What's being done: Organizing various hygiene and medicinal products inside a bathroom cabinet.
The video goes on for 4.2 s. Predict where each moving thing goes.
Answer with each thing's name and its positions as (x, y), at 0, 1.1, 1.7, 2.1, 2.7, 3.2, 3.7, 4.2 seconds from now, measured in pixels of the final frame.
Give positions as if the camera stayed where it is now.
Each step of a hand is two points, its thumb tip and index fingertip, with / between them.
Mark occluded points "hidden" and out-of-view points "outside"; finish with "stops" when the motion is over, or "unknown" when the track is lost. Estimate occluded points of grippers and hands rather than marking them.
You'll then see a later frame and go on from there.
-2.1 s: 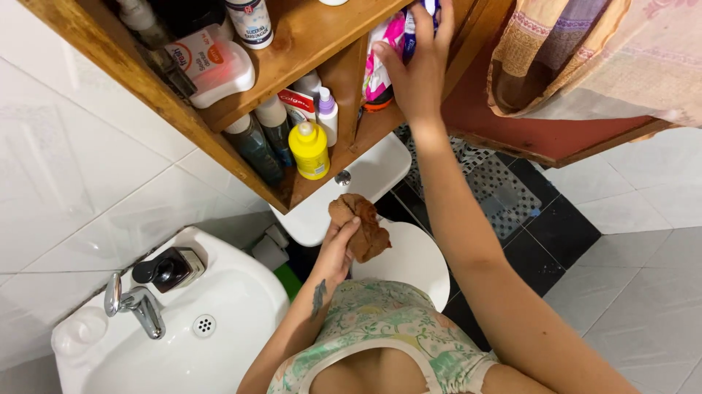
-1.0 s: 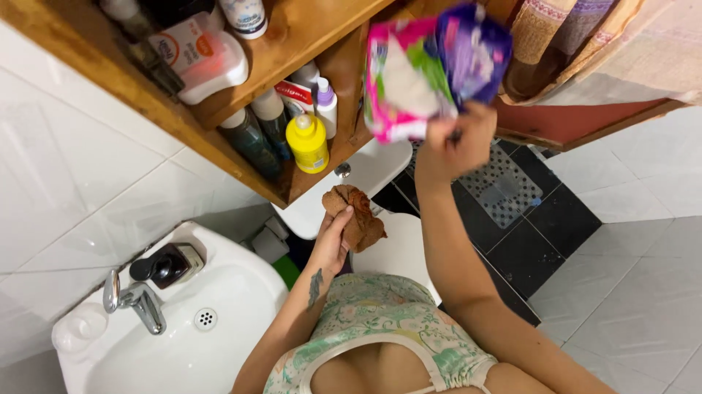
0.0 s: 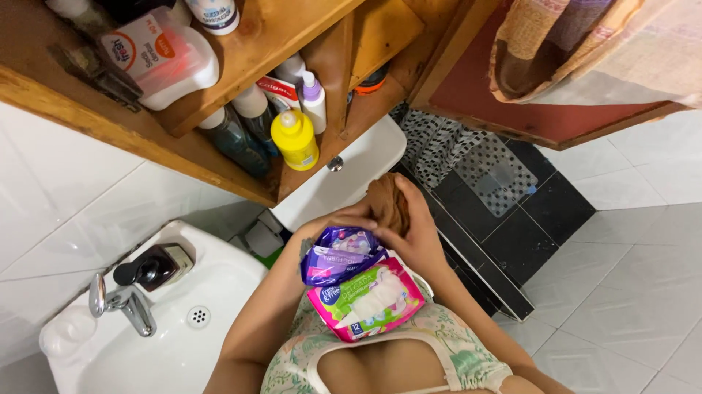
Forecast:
brown cleaning cloth: (388, 204) (367, 73) (383, 205) (358, 206) (364, 200) (354, 209) stops
pink and purple sanitary pad packs: (358, 280) (347, 264) (358, 267) (360, 270) (430, 62) (402, 22) (402, 25) (390, 18)
left hand: (369, 225)/(384, 213) (364, 220)/(397, 209) (369, 198)/(389, 184) (348, 197)/(354, 196) (348, 187)/(360, 183) (345, 197)/(357, 195) stops
right hand: (385, 221)/(406, 182) (354, 74)/(353, 64) (414, 251)/(403, 219) (401, 298)/(364, 255) (434, 114)/(473, 46) (390, 52)/(410, 44) (371, 71)/(423, 12) (369, 33)/outside

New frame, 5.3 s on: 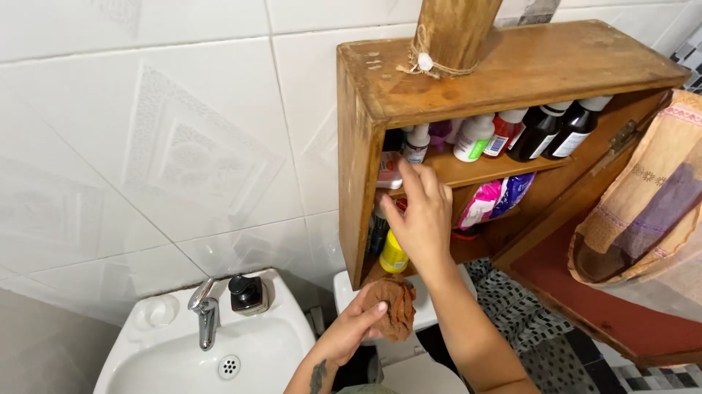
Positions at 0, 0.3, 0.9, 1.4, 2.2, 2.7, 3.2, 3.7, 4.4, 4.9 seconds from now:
brown cleaning cloth: (392, 306) (394, 306) (400, 306) (403, 311) (500, 261) (483, 238) (395, 173) (406, 177) (522, 204) (435, 251)
clear pink and white dental floss boxes: (389, 171) (391, 171) (390, 181) (548, 62) (508, 47) (508, 47) (508, 47) (508, 47) (508, 47) (522, 32)
small white spray bottle with dark label: (416, 144) (416, 144) (416, 144) (416, 144) (416, 144) (397, 141) (341, 277) (418, 245) (443, 137) (443, 137)
left hand: (385, 301)/(388, 282) (385, 300)/(390, 281) (390, 299)/(397, 283) (388, 302)/(399, 287) (457, 230)/(444, 183) (401, 155)/(390, 140) (348, 291)/(330, 256) (416, 267)/(409, 230) (469, 192)/(433, 135) (440, 254)/(440, 220)
right hand: (384, 198)/(403, 160) (382, 198)/(402, 162) (382, 200)/(386, 175) (541, 82)/(570, 42) (507, 261)/(516, 237) (496, 241)/(519, 210) (391, 184)/(397, 158) (408, 197)/(407, 169) (502, 227)/(539, 193) (484, 63)/(502, 28)

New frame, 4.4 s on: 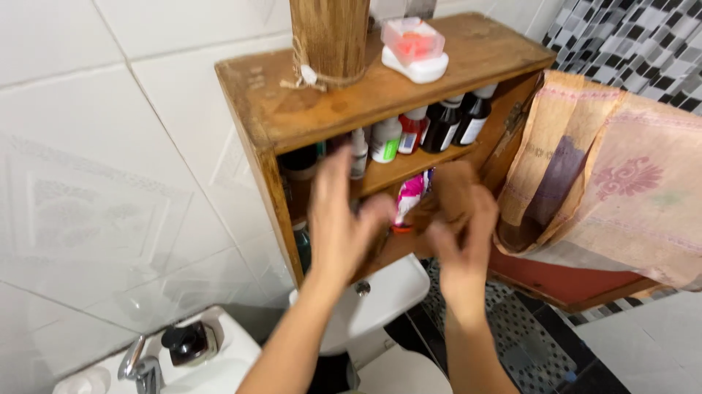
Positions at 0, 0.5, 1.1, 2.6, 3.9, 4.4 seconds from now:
brown cleaning cloth: (450, 202) (372, 264) (355, 296) (439, 227) (380, 170) (451, 232)
clear pink and white dental floss boxes: (415, 49) (405, 51) (365, 187) (298, 191) stops
white bottle with green label: (385, 141) (385, 141) (385, 141) hidden (354, 179) hidden
left hand: (395, 200)/(348, 146) (376, 267)/(373, 230) (359, 299)/(356, 265) (409, 124)/(396, 119) (353, 173)/(353, 170) (373, 130)/(376, 129)
right hand: (434, 229)/(464, 189) (385, 64)/(398, 24) (374, 186)/(381, 167) (439, 232)/(456, 204) (374, 175)/(372, 163) (448, 235)/(453, 212)

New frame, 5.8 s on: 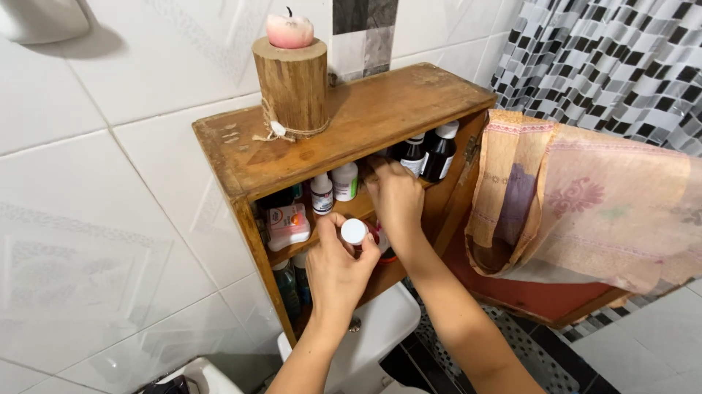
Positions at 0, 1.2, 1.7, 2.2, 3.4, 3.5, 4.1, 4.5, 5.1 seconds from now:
brown cleaning cloth: (375, 166) (469, 243) (473, 245) (478, 226) (438, 132) (477, 107) (451, 247) (443, 391) (418, 390)
red bottle with white cap: (355, 234) (390, 168) stops
dark medicine bottle with barcode label: (412, 155) hidden hidden (422, 246) hidden hidden hidden hidden (443, 320)
dark medicine bottle with blue and white label: (440, 153) hidden (452, 162) (444, 257) (411, 301) (412, 302) (410, 297) (409, 332) (389, 329)
left hand: (368, 234)/(344, 224) (469, 143)/(452, 122) (473, 144)/(463, 126) (437, 250)/(420, 232) (411, 298)/(392, 278) (412, 299)/(393, 281) (415, 293)/(394, 274) (394, 298)/(394, 275) (352, 285)/(378, 249)
right hand: (372, 181)/(375, 167) (481, 243)/(497, 224) (483, 245)/(499, 226) (483, 224)/(502, 203) (426, 143)/(432, 134) (443, 126)/(443, 109) (462, 241)/(457, 238) (456, 320)/(413, 329) (450, 356)/(445, 306)

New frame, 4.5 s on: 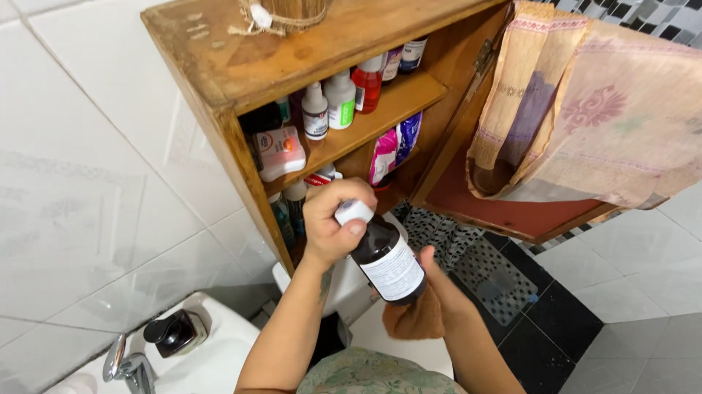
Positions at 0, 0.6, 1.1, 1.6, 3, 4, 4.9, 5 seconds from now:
brown cleaning cloth: (415, 314) (392, 314) (407, 290) (429, 341) (402, 153) hidden outside outside
dark medicine bottle with barcode label: hidden (421, 241) (435, 246) (414, 242) (412, 103) stops
dark medicine bottle with blue and white label: (385, 257) (365, 249) (358, 259) (345, 266) (375, 210) (426, 66) (440, 94) (440, 94)
left hand: (369, 224)/(369, 201) (322, 211)/(351, 172) (321, 214)/(346, 189) (307, 218)/(338, 192) (379, 181)/(377, 154) (437, 109)/(431, 94) (232, 252)/(210, 233) (205, 232)/(155, 211)
right hand: (431, 248)/(387, 260) (425, 280)/(421, 234) (416, 272)/(478, 255) (439, 234)/(409, 302) (391, 105)/(424, 86) (430, 93)/(439, 77) outside outside

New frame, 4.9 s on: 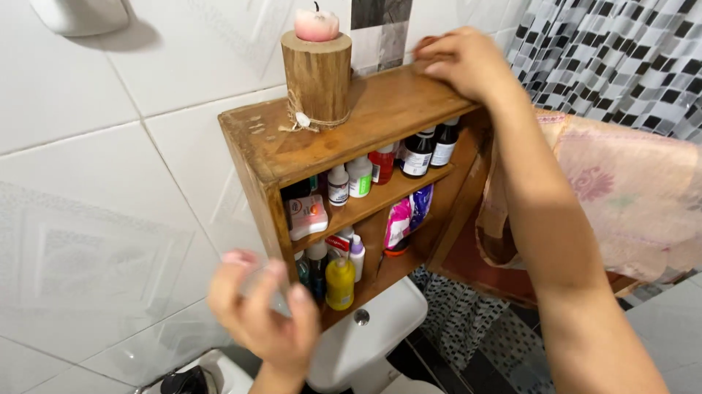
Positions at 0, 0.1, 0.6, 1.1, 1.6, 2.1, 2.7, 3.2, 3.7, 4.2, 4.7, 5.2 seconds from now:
brown cleaning cloth: (430, 57) (442, 54) (478, 230) (453, 337) (483, 246) (517, 283) (486, 278) (525, 300) (568, 323) (556, 363) (485, 385) (389, 364)
wooden cabinet door with red panel: (494, 274) (494, 274) (494, 274) (494, 274) (494, 274) (494, 274) (494, 274) (494, 274) (578, 255) (565, 288) (475, 280) (404, 248)
peach patterned fabric: (603, 192) (603, 192) (603, 192) (603, 192) (603, 192) (603, 192) (603, 192) (603, 192) (566, 212) (593, 229) (544, 251) (455, 206)
left hand: (302, 291)/(289, 272) (276, 271)/(240, 250) (332, 313)/(312, 290) (438, 330)/(439, 301) (426, 308)/(434, 316) (420, 275)/(430, 285) (418, 263)/(441, 258) (422, 266)/(444, 262) (423, 259)/(447, 264) (437, 305)/(440, 316) (434, 306)/(432, 296) (370, 289)/(361, 274)
right hand: (426, 77)/(418, 58) (437, 72)/(439, 54) (498, 254)/(503, 227) (451, 347)/(450, 316) (481, 249)/(478, 236) (519, 286)/(526, 278) (470, 276)/(485, 273) (476, 254)/(511, 249) (585, 309)/(591, 309) (551, 335)/(554, 336) (472, 366)/(490, 369) (374, 345)/(375, 323)

